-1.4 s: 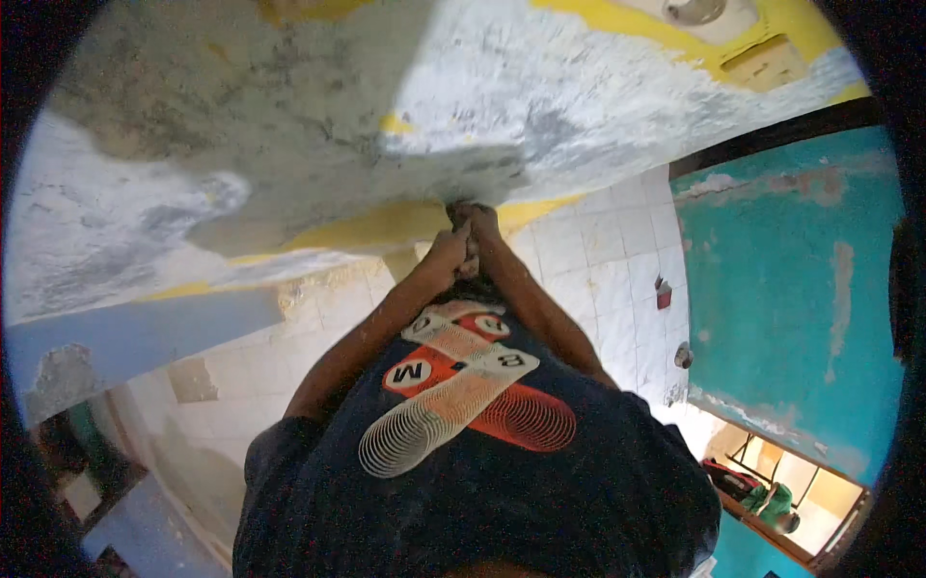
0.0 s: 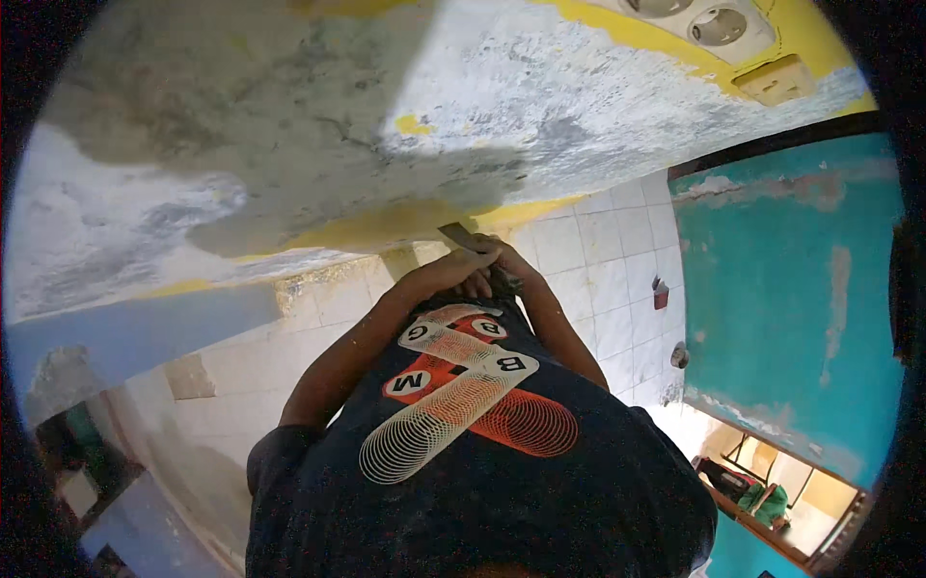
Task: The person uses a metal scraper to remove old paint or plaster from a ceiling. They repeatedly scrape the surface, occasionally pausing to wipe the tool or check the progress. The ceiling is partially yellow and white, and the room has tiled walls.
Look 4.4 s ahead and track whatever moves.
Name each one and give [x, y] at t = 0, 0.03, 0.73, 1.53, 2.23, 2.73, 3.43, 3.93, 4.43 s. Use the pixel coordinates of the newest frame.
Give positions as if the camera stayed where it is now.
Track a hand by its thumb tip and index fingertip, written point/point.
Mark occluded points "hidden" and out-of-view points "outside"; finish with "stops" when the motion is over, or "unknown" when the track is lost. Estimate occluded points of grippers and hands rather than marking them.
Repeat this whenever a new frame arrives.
metal paint scraper: [466, 240] [466, 244] [469, 228] [474, 221] [468, 225] stops
left hand: [496, 251]/[493, 275] [494, 252]/[492, 275] [462, 230]/[480, 243] [464, 229]/[479, 242] unknown
right hand: [476, 246]/[466, 254] [478, 248]/[469, 258] [466, 224]/[461, 232] [465, 223]/[460, 231] [463, 221]/[455, 232] [462, 224]/[456, 227] [457, 224]/[449, 225] [460, 231]/[457, 236] [457, 225]/[447, 226]

